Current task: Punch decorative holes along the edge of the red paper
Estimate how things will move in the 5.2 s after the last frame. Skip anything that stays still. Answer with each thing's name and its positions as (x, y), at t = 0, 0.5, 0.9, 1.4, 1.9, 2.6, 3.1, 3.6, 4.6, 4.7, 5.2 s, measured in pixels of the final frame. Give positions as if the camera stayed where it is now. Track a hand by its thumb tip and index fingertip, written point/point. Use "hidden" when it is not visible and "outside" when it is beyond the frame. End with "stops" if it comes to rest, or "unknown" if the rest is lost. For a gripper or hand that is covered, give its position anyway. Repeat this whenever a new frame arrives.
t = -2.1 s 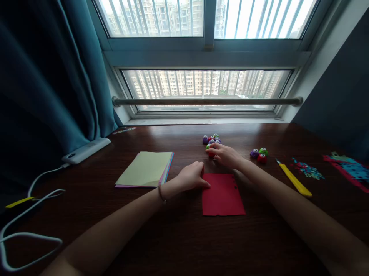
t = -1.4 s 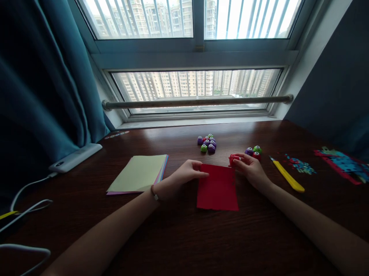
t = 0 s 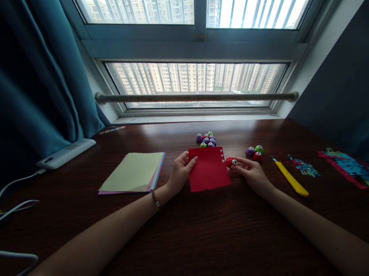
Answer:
red paper sheet: (209, 169) (209, 172) (206, 170) (207, 172) (205, 171) (206, 170) (208, 172) (209, 174) (213, 185) stops
red craft punch: (231, 163) (229, 165) (227, 166) (226, 167) (227, 168) (229, 167) (226, 168) (226, 169) (225, 179) stops
right hand: (232, 168)/(229, 158) (231, 171)/(229, 162) (230, 173)/(229, 163) (229, 173)/(228, 165) (229, 173)/(227, 166) (230, 172)/(230, 166) (229, 175)/(228, 165) (229, 175)/(227, 167) (230, 185)/(225, 176) stops

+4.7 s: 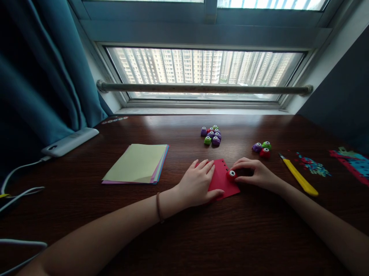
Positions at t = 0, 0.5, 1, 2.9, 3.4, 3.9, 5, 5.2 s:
red craft punch: (231, 175) (231, 174) (231, 174) hidden hidden (234, 177) (254, 155) (255, 156)

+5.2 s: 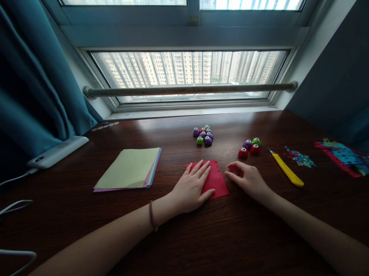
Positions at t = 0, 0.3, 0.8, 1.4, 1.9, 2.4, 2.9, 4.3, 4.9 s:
red paper sheet: (208, 179) (208, 178) (209, 178) (213, 218) (211, 224) (212, 225) (214, 225) (228, 237) (230, 246)
left hand: (215, 191)/(212, 166) (214, 189)/(205, 164) (213, 187)/(207, 166) (221, 200)/(217, 192) (222, 197)/(218, 189) (222, 194)/(221, 187) (221, 198)/(220, 197) (222, 197)/(220, 200) (224, 198)/(222, 201)
right hand: (227, 172)/(229, 168) (223, 181)/(224, 170) (222, 181)/(222, 176) (225, 192)/(224, 180) (228, 194)/(223, 178) (226, 191)/(224, 179) (225, 197)/(222, 183) (223, 196)/(224, 200) (226, 199)/(228, 202)

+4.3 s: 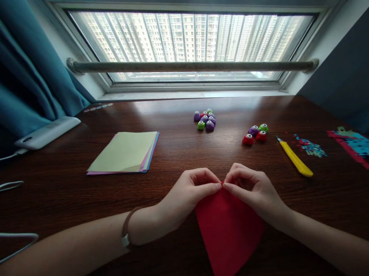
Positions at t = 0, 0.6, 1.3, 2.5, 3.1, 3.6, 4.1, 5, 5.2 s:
red paper sheet: (229, 226) (231, 236) (222, 215) (203, 185) (204, 175) (205, 171) (205, 172) (209, 173) (209, 170)
purple craft punch: (210, 126) (210, 126) (210, 126) (210, 126) (210, 126) (210, 126) (210, 126) (227, 147) (233, 157)
left hand: (224, 186)/(222, 189) (227, 188)/(225, 190) (221, 184)/(221, 181) (217, 193)/(212, 167) (214, 189)/(220, 168) (215, 190)/(223, 169) (215, 192)/(223, 170) (217, 186)/(211, 153) (216, 181)/(211, 154)
right hand: (225, 184)/(226, 189) (230, 188)/(231, 191) (266, 129)/(267, 124) unknown

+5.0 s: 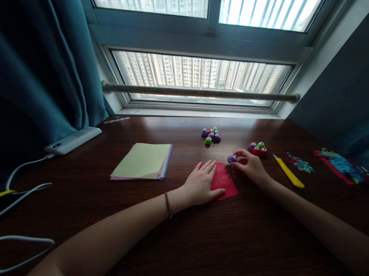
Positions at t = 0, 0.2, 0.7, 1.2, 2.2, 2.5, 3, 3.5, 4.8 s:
purple craft punch: (232, 159) (238, 168) (237, 173) (236, 175) (233, 179) (234, 179) (238, 180) (238, 180) hidden
left hand: (226, 192)/(219, 164) (225, 188)/(219, 165) (224, 188)/(219, 165) (225, 189)/(217, 163) (226, 189)/(219, 165) (225, 187)/(220, 161) (237, 209)/(240, 179) (241, 211)/(248, 184) (238, 209)/(242, 178)
right hand: (230, 162)/(233, 155) (239, 173)/(239, 165) (239, 180)/(238, 171) (238, 181)/(237, 172) (238, 184)/(233, 177) (238, 185)/(233, 175) (247, 184)/(241, 167) (231, 161)/(227, 152) (233, 164)/(231, 161)

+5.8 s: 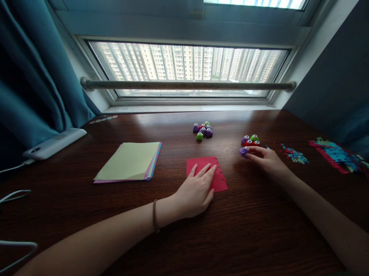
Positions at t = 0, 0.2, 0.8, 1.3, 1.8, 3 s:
purple craft punch: (244, 152) (245, 152) (245, 154) (251, 150) stops
left hand: (213, 190)/(217, 168) (217, 194)/(218, 168) (218, 193)/(219, 169) (217, 189)/(221, 175) (214, 183)/(219, 172) (218, 193)/(216, 171)
right hand: (245, 155)/(243, 150) (250, 152)/(244, 149) (249, 154)/(244, 151) (250, 154)/(252, 149) (247, 153)/(248, 150) (283, 139)/(283, 139)

